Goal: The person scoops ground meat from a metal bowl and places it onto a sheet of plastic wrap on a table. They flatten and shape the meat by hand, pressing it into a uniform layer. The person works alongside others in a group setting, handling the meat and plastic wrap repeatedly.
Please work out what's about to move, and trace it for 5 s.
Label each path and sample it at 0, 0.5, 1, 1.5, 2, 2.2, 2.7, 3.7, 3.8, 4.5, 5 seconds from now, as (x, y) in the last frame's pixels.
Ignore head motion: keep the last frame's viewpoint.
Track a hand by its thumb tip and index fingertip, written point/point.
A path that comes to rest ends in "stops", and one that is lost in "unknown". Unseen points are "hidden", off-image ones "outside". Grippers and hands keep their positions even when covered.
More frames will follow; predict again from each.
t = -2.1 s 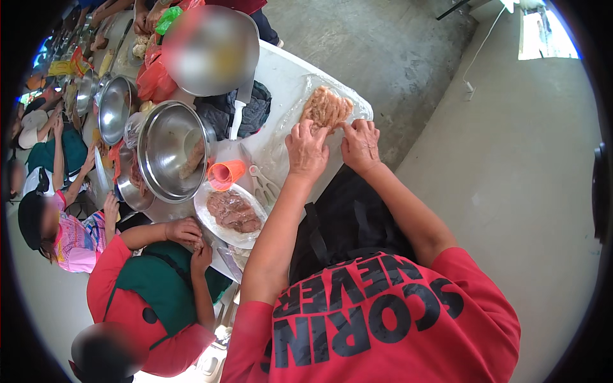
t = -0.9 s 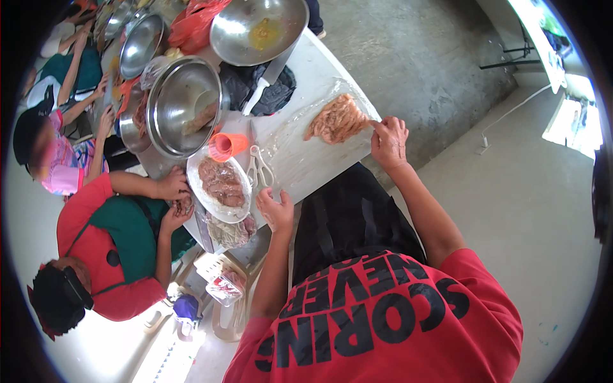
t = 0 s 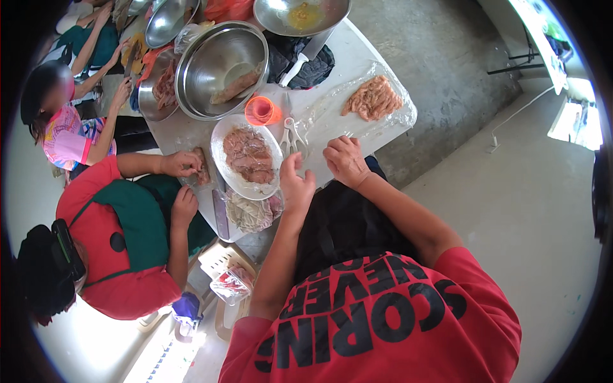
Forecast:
clear plastic wrap sheet: (352, 111) (372, 105) (378, 98) (379, 99) (370, 105) (372, 105) (378, 105) (380, 103) (382, 100) (355, 112) (355, 113)
left hand: (309, 169)/(300, 153) (321, 114)/(321, 111) (356, 81)/(355, 79) (332, 96)/(335, 99) (331, 117)/(333, 117) (339, 116)/(338, 114) (345, 105)/(343, 103) (373, 91)/(370, 87) (358, 109)/(358, 105) (300, 121)/(300, 123) (299, 130)/(297, 129)
right hand: (331, 160)/(327, 156) (361, 139)/(362, 137) (382, 115)/(386, 120) (373, 134)/(373, 132) (367, 159)/(365, 156) (369, 159)/(367, 155) (383, 138)/(382, 142) (402, 121)/(403, 124) (401, 127)/(404, 127) (334, 172)/(333, 168) (327, 174)/(325, 171)

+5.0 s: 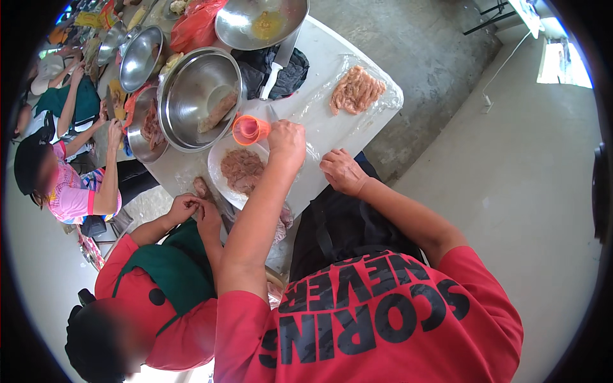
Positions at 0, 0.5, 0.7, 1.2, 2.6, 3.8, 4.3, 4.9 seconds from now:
left hand: (291, 136)/(290, 136) (290, 149)/(289, 148) (289, 146)/(284, 145) (325, 151)/(313, 133) (323, 154)/(311, 133) (322, 151)/(311, 133) (332, 146)/(325, 124) (347, 141)/(340, 117)
right hand: (328, 174)/(326, 171) (324, 187)/(321, 182) (335, 189)/(330, 182) (345, 117)/(338, 98) (346, 121)/(343, 95) (355, 147)/(339, 125) (364, 149)/(354, 124) (357, 135)/(346, 113)

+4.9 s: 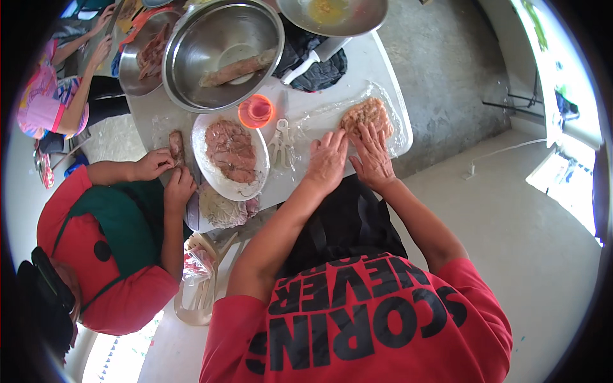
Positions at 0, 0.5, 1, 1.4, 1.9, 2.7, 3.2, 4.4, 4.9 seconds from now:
clear plastic wrap sheet: (349, 126) (346, 131) (346, 134) (345, 136) (344, 134) (347, 130) (350, 128) (347, 135) (365, 129)
left hand: (341, 159)/(346, 135) (295, 183)/(293, 169) (298, 161)/(304, 153) (289, 140)/(290, 138) (278, 136)/(280, 130) (290, 137)/(287, 138) (294, 126)/(291, 125) (286, 111)/(289, 106) (331, 88)/(333, 79)
right hand: (352, 158)/(353, 133) (308, 189)/(304, 179) (309, 180)/(307, 179) (320, 187)/(320, 185) (311, 195)/(311, 189) (305, 187)/(308, 184) (306, 190)/(309, 189) (324, 199)/(326, 196) (393, 165)/(391, 160)

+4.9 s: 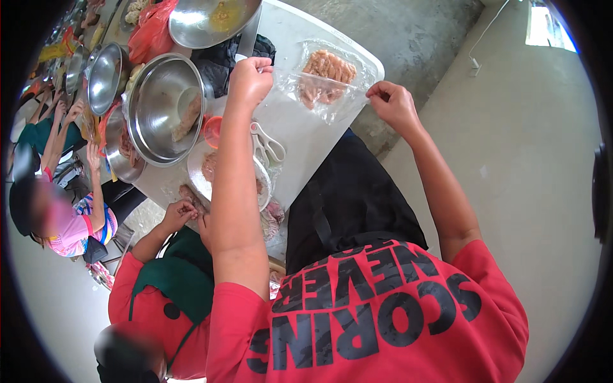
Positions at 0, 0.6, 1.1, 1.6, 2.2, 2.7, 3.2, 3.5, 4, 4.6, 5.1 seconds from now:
clear plastic wrap sheet: (325, 84) (332, 76) (333, 80) (330, 75) (319, 76) stops
left hand: (269, 71)/(268, 63) (302, 47)/(300, 45) (305, 50)/(299, 42) (301, 46)/(292, 36) (302, 52)/(290, 47) (287, 70)/(284, 58) (294, 84)/(290, 75) (296, 78)/(296, 73) (289, 79)/(290, 74) (284, 82)/(273, 60) (322, 92)/(306, 64)
right hand: (374, 99)/(371, 96) (377, 78)/(377, 79) (376, 83)/(379, 85) (377, 74)/(373, 65) (329, 72)/(317, 58) (325, 79)/(313, 58) (324, 80)/(313, 58) (323, 81)/(312, 58) (323, 80)/(312, 56) (323, 79)/(312, 56) (332, 72)/(314, 56)

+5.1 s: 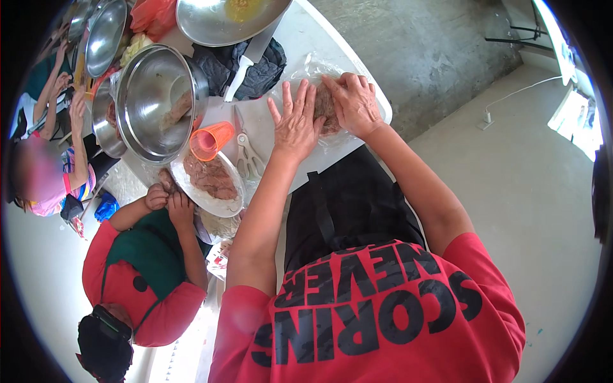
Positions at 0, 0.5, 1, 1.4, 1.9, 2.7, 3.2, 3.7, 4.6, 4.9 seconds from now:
clear plastic wrap sheet: (321, 101) (321, 103) (320, 102) (327, 103) (326, 101) (326, 106) (328, 108) (328, 111) (328, 107) (330, 105)
left hand: (322, 118)/(315, 85) (326, 134)/(297, 89) (331, 155)/(312, 137) (331, 145)/(328, 146) (332, 140)/(326, 142) (336, 153)/(332, 158) (339, 159)/(336, 164) (339, 162)/(334, 165) (337, 161)/(335, 155) (337, 159)/(336, 159)
right hand: (339, 101)/(326, 79) (340, 104)/(331, 77) (353, 120)/(345, 110) (332, 129)/(326, 120) (329, 124)/(319, 118) (331, 134)/(308, 127) (331, 130)/(309, 124) (373, 139)/(367, 132) (372, 128)/(368, 127) (376, 128)/(372, 128)

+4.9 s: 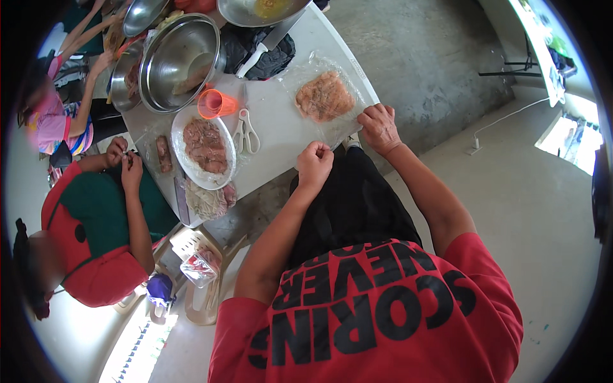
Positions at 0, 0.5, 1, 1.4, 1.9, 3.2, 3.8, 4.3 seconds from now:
left hand: (327, 150)/(326, 150) (331, 153)/(330, 152) (337, 122)/(335, 103) (341, 118)/(339, 96) (341, 110)/(336, 87) (323, 113)/(309, 91) (323, 118)/(299, 95) (316, 117)/(301, 94)
right hand: (367, 124)/(363, 122) (380, 124)/(376, 121) (349, 94)/(354, 86) (349, 86)/(352, 82) (344, 67)/(344, 66) (334, 103)/(319, 84) (330, 116)/(317, 93) (327, 113)/(317, 89)

